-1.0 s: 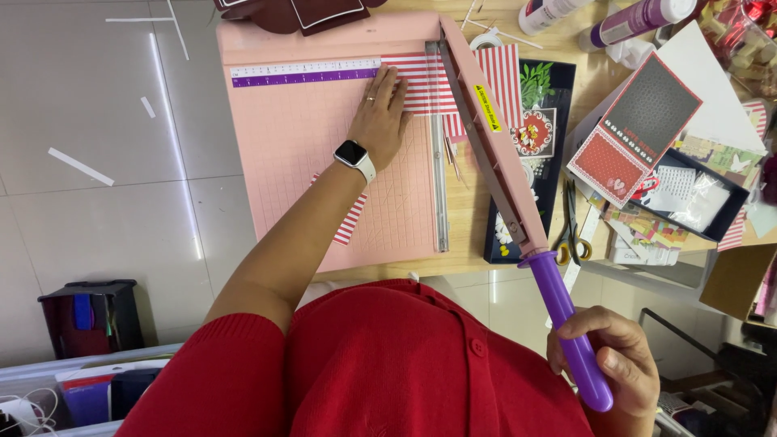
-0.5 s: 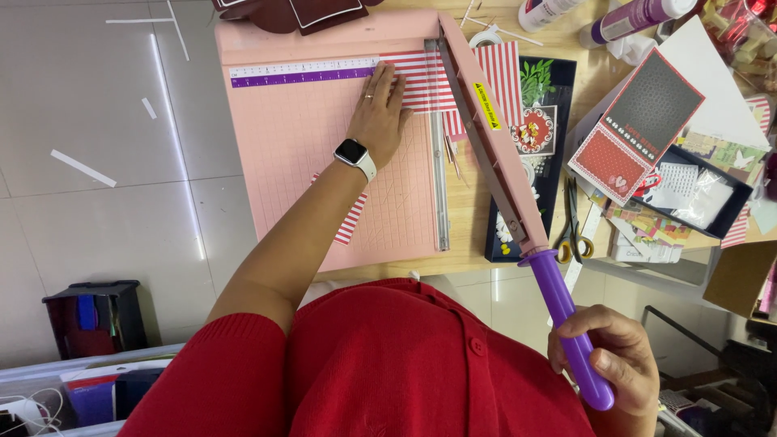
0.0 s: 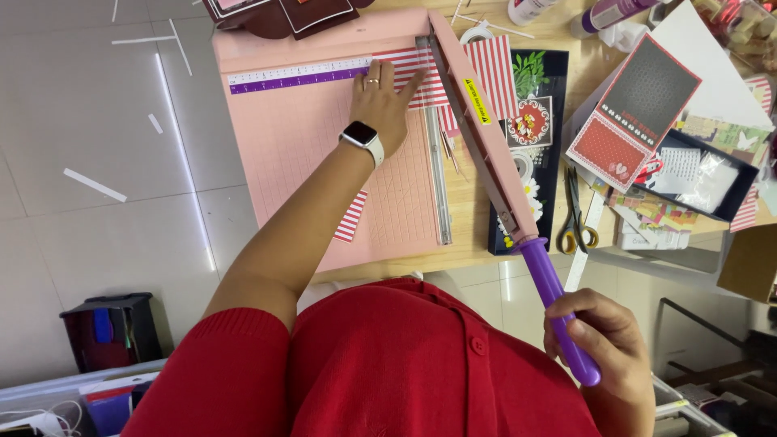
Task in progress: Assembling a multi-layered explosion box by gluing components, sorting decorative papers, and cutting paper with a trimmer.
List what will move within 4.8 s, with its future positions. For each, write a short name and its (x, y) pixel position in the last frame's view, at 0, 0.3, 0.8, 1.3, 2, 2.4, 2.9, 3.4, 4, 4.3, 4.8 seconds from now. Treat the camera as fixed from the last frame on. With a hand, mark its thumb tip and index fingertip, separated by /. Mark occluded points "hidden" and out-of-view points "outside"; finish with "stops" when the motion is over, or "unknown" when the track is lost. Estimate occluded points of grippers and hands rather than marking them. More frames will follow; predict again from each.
pink trimmer blade arm with purple handle: (505, 185) (468, 182) stops
red-and-white striped paper square: (403, 78) (407, 78) (372, 121) (280, 157) (327, 168) (322, 178) stops
large red-and-white striped paper sheet: (486, 79) (486, 79) (486, 79) (486, 79) (486, 79) (486, 79) (486, 79) (486, 79) (479, 38) (491, 9) (462, 10)
small red-and-white striped paper offcut: hidden hidden hidden hidden hidden hidden (470, 65) (470, 65) (447, 41) outside outside
left hand: (392, 110)/(424, 65) (398, 113)/(423, 68) (375, 135)/(374, 115) (283, 177)/(231, 145) (298, 151)/(304, 136) (290, 157)/(302, 147) (366, 139)/(374, 133) (258, 156)/(223, 138) (269, 195)/(247, 175) (268, 195)/(246, 172) (289, 189)/(233, 161)
right hand: (569, 323)/(548, 320) (485, 305)/(477, 301) (491, 294)/(476, 279) (428, 231)/(424, 219) (469, 194)/(471, 173) (496, 184)/(494, 178) (473, 220)/(490, 183) (509, 184)/(510, 170) (478, 92)/(451, 68) (487, 25)/outside (466, 100)/(488, 76)

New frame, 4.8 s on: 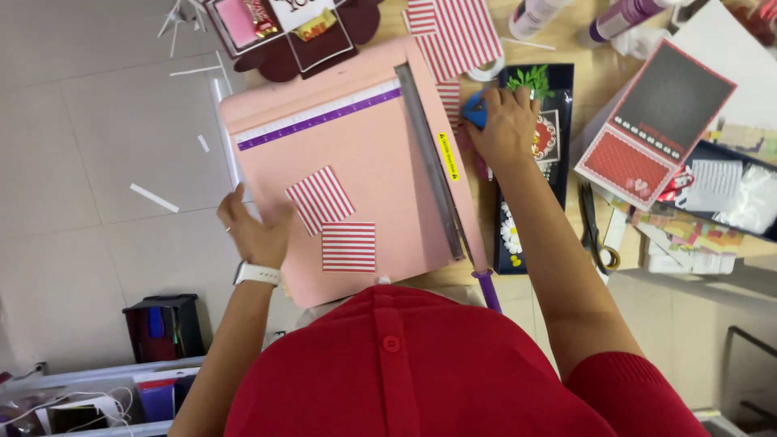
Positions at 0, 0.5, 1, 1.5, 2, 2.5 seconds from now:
red-and-white striped paper square: (321, 200) (267, 193) (353, 186) (385, 205) (405, 205) (423, 201)
blue corner punch: (477, 109) (528, 155) (415, 214) (434, 222) (449, 227) (465, 225)
left hand: (293, 210)/(243, 185) (277, 197)/(240, 191) (337, 202)/(313, 170) (370, 217)/(361, 186) (392, 212)/(389, 181) (410, 210)/(408, 179)
right hand: (467, 121)/(486, 97) (518, 167)/(531, 137) (427, 215)/(426, 189) (442, 223)/(442, 198) (457, 228)/(454, 206) (471, 226)/(470, 207)

